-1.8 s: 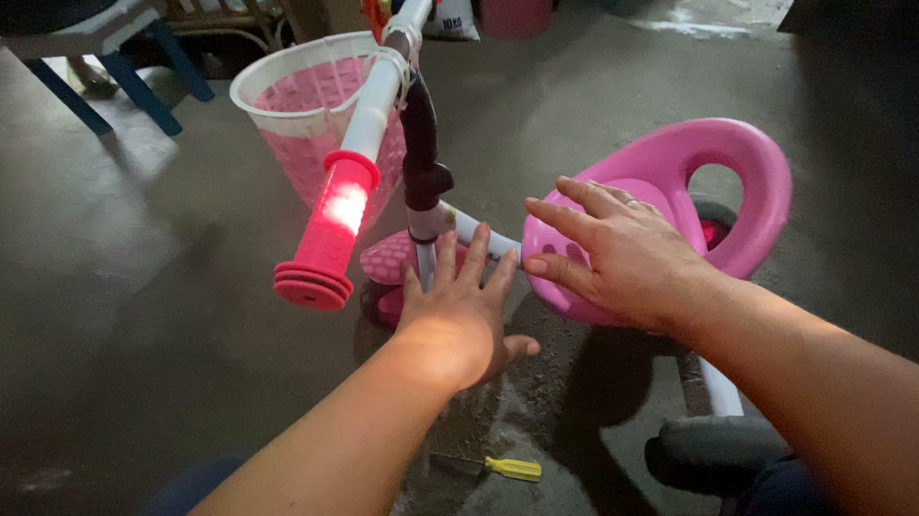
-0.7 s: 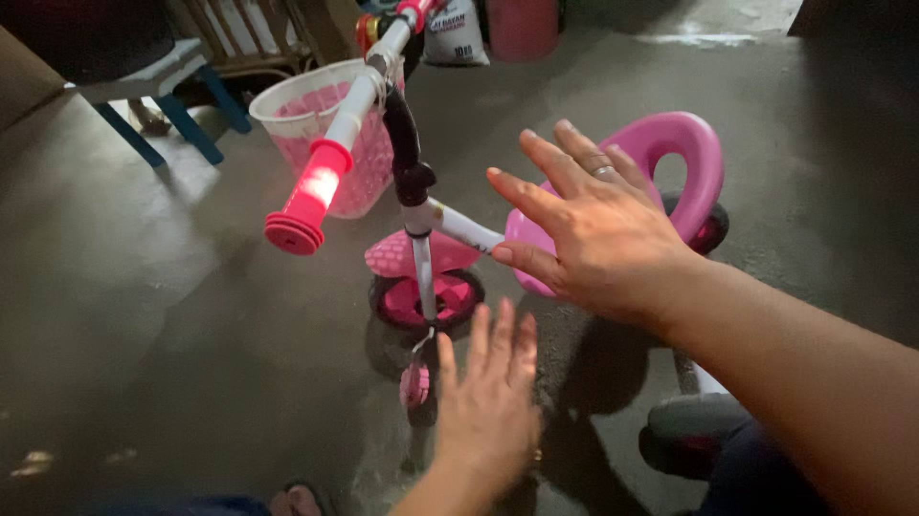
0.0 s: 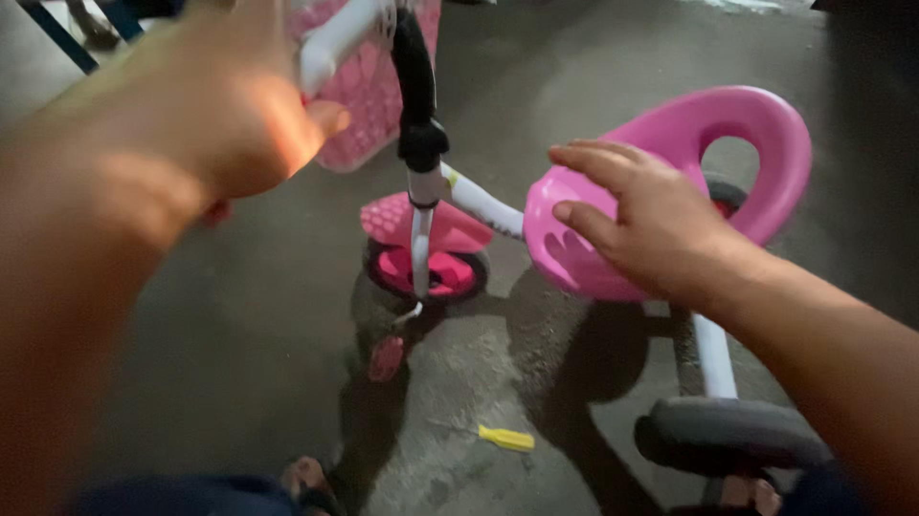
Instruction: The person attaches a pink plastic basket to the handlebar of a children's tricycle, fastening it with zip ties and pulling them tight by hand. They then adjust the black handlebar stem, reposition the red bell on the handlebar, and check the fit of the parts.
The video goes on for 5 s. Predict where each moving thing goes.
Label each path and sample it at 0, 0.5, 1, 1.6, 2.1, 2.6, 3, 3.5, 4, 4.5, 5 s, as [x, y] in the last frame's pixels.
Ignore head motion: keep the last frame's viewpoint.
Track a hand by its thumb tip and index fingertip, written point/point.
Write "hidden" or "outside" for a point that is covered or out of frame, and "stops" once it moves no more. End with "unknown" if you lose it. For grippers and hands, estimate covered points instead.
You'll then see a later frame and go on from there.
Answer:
pink and white children's tricycle: [437, 183] [432, 184] [423, 164] [426, 193] [434, 200] [410, 180] [385, 195] stops
pink plastic basket with white rim: [366, 86] [289, 46] [280, 38] [290, 59] [297, 78] [272, 16] [220, 24] stops
white perforated plastic strap: [382, 2] [382, 2] [382, 2] [382, 2] [382, 2] [382, 2] [382, 2] [378, 83] [415, 66] [385, 31] [370, 10]
left hand: [334, 124]/[276, 75] [338, 156]/[324, 98] [369, 204]/[341, 130] [418, 261]/[355, 135] [392, 164]/[373, 167] [341, 279]/[316, 97] [329, 68]/[272, 22] [401, 42]/[347, 58] [356, 75]/[357, 69] [361, 14]/[353, 8] [379, 69]/[357, 10]
right hand: [563, 214]/[564, 155] [515, 148]/[515, 138] [476, 100]/[456, 103] [454, 73]/[440, 83] [437, 94]/[421, 96] [429, 124]/[434, 115] [382, 139]/[427, 107] [384, 154]/[398, 147] [393, 85]/[407, 77] [421, 57]/[421, 57] outside

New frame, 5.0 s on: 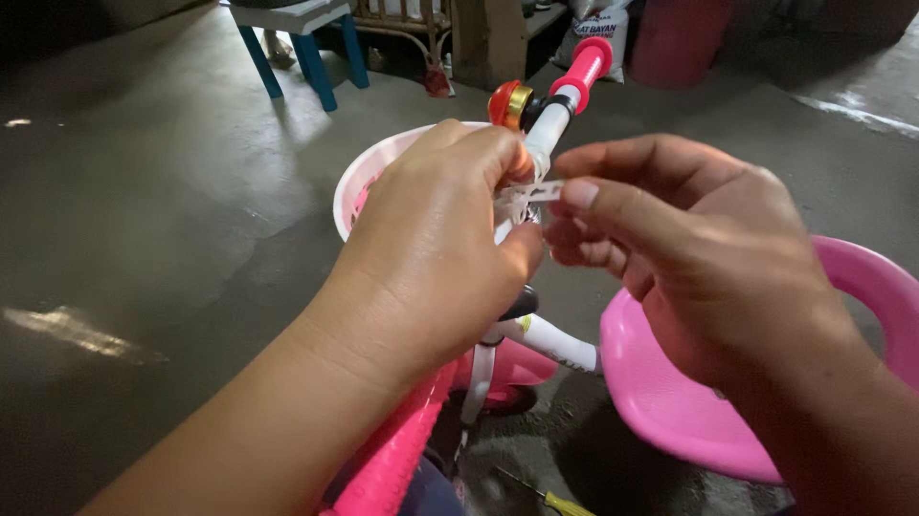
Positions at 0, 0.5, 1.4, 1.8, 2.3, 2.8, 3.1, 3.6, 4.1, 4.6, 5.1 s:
pink plastic basket with white rim: [424, 208] [424, 208] [424, 208] [424, 208] [424, 208] [424, 208] [424, 208] [424, 208] [433, 251] [433, 244] [433, 243]
white perforated plastic strap: [534, 193] [506, 150] [493, 142] [501, 133] [510, 141] [494, 167] [472, 194] [475, 205] [513, 249] [538, 271] [588, 272]
left hand: [527, 229]/[517, 179] [508, 164]/[483, 174] [501, 143]/[482, 163] [505, 134]/[487, 149] [493, 150]/[487, 143] [496, 169]/[487, 178] [458, 156]/[475, 182] [457, 142]/[466, 169] [474, 145]/[471, 177] [487, 171]/[484, 197] [480, 179]/[481, 193]
right hand: [587, 185]/[568, 165] [586, 156]/[563, 139] [511, 182]/[529, 178] [499, 160]/[521, 183] [500, 166]/[518, 177] [496, 172]/[517, 183] [510, 189]/[525, 197] [534, 182]/[529, 187] [582, 197]/[572, 194] [579, 209]/[576, 218] [628, 195]/[606, 206]

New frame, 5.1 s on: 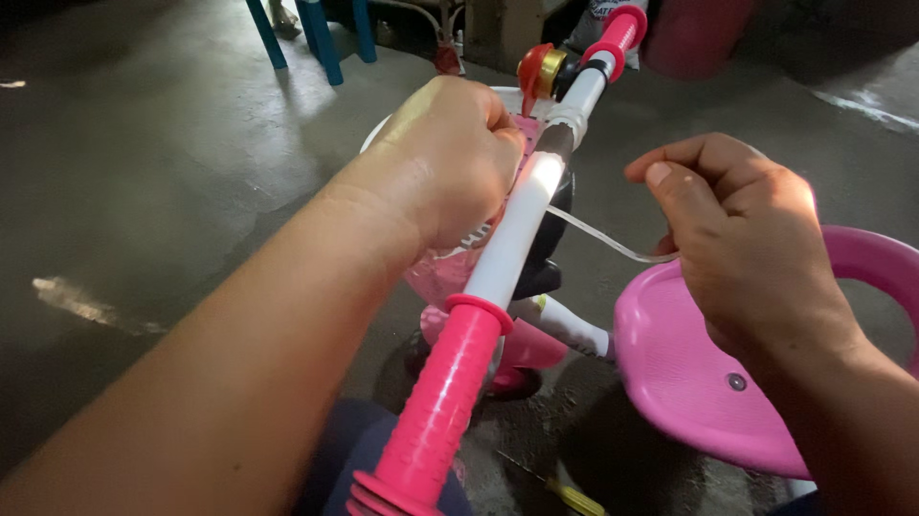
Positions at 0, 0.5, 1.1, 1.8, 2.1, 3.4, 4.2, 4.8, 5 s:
pink plastic basket with white rim: [462, 201] [461, 195] [453, 199] [449, 179] [455, 195] [443, 191] [465, 187] [504, 175] [501, 174]
white perforated plastic strap: [615, 245] [653, 232] [628, 241] [610, 229] [615, 211] [606, 220] [625, 232] [647, 255] [671, 239]
white perforated plastic strap: [567, 122] [567, 122] [567, 122] [567, 122] [557, 121] [560, 117] [570, 137] [589, 145] [598, 133]
left hand: [506, 144]/[505, 161] [519, 130]/[550, 126] [527, 145]/[550, 133] [524, 158]/[540, 169] [516, 153]/[545, 151] [530, 97]/[544, 106] [607, 113]/[540, 122] [572, 87]/[555, 128] [563, 79]/[548, 92]
right hand: [660, 168]/[635, 180] [644, 150]/[655, 159] [577, 167]/[550, 152] [590, 91]/[559, 138] [560, 101]/[561, 132] [595, 115]/[581, 113] [597, 148]/[579, 142] [602, 152]/[606, 172] [647, 125]/[625, 150]

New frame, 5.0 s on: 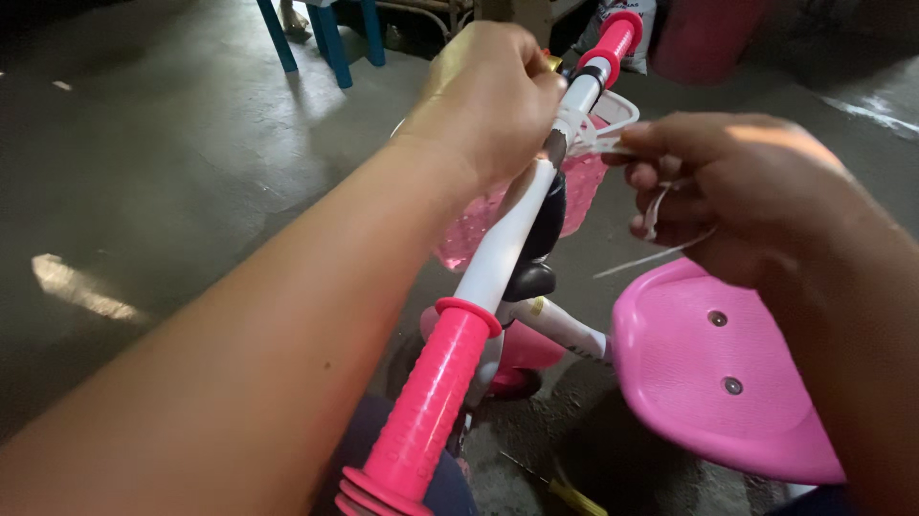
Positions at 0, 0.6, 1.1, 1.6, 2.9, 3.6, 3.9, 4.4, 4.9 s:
white perforated plastic strap: [668, 244] [660, 187] [623, 206] [618, 173] [634, 186] [611, 223] [609, 232] [609, 237] [596, 275]
white perforated plastic strap: [592, 140] [571, 71] [557, 78] [551, 97] [556, 79] [557, 95] [587, 83] [611, 93] [586, 103]
left hand: [560, 87]/[547, 99] [579, 102]/[561, 108] [556, 68]/[547, 86] [545, 80]/[542, 106] [553, 51]/[540, 91] [545, 56]/[546, 101] [552, 94]/[551, 109] [547, 117]/[555, 138] [552, 121]/[557, 147]
right hand: [644, 131]/[622, 155] [613, 55]/[597, 91] [591, 108]/[592, 95] [577, 118]/[576, 95] [570, 87]/[584, 107] [576, 124]/[580, 108] [590, 123]/[591, 111] [603, 121]/[598, 108] [564, 160]/[585, 126]

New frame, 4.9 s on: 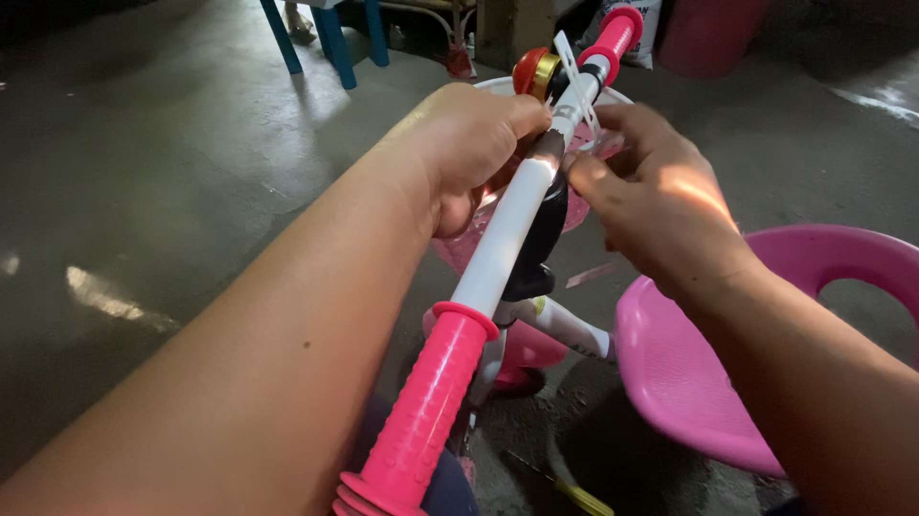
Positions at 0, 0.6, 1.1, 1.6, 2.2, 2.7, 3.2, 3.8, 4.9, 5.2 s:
pink plastic basket with white rim: [514, 169] [510, 168] [493, 164] [501, 166] [493, 162] [469, 157] [463, 162] stops
white perforated plastic strap: [596, 271] [608, 255] [607, 252] [604, 247] [605, 243] [602, 236] [596, 244] [603, 244] [611, 268] [615, 274]
white perforated plastic strap: [583, 97] [594, 97] [595, 100] [595, 99] [591, 94] [562, 80] [558, 90] [552, 103] [581, 135] [586, 145]
left hand: [550, 117]/[555, 142] [555, 114]/[544, 150] [450, 121]/[422, 105] [522, 174]/[489, 183] [501, 188]/[486, 196] [514, 178]/[491, 175] [502, 180]/[483, 173] [496, 180]/[475, 174] [483, 174]/[471, 172] [477, 179]/[470, 175]
right hand: [562, 156]/[584, 121] [573, 151]/[572, 149] [576, 147]/[568, 141] [577, 142]/[571, 136] [578, 133]/[563, 131] [570, 124]/[573, 118] [563, 134]/[568, 135] [554, 151]/[570, 146] [571, 174]/[586, 173] [579, 178]/[589, 180]

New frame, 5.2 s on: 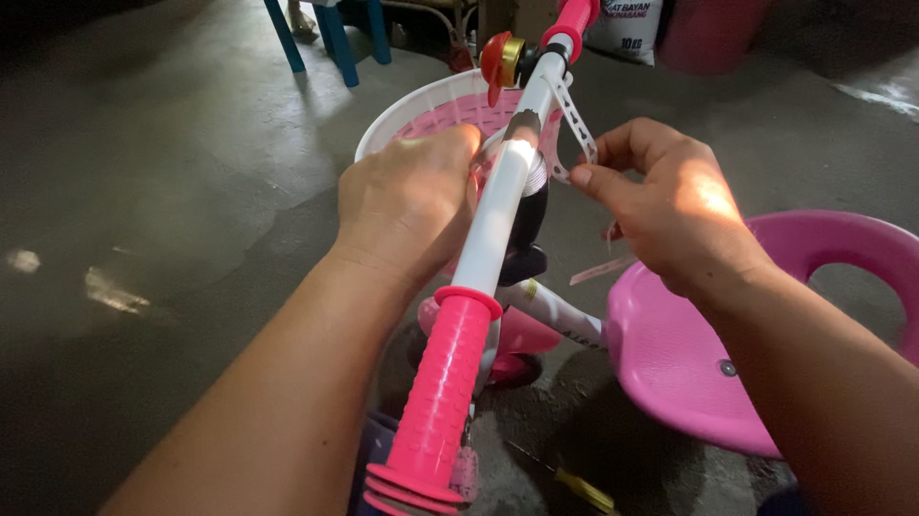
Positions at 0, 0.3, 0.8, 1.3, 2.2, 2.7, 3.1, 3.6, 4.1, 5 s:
pink plastic basket with white rim: [454, 155] [456, 155] [469, 167] [448, 216] outside [884, 28] [829, 230] [731, 279] [702, 251] [718, 248]
white perforated plastic strap: [609, 265] [622, 289] [645, 268] [656, 279] [697, 277] [875, 248] [901, 310] [824, 353] [827, 340] [818, 319]
white perforated plastic strap: [580, 136] [593, 165] [660, 160] [676, 163] [723, 163] outside outside [891, 196] [851, 206] [794, 204]
left hand: [471, 171]/[464, 167] [470, 167]/[463, 164] [467, 186]/[482, 172] [413, 207]/[429, 197] outside [797, 155]/[805, 122] [799, 302]/[804, 279] [712, 289]/[720, 265] [706, 285]/[697, 228] [717, 296]/[710, 271]
right hand: [573, 169]/[584, 172] [587, 195]/[594, 196] [657, 187]/[634, 179] [690, 192]/[649, 195] [733, 204]/[689, 201] outside outside [857, 212]/[825, 243] [838, 239]/[838, 242] [817, 225]/[846, 231]

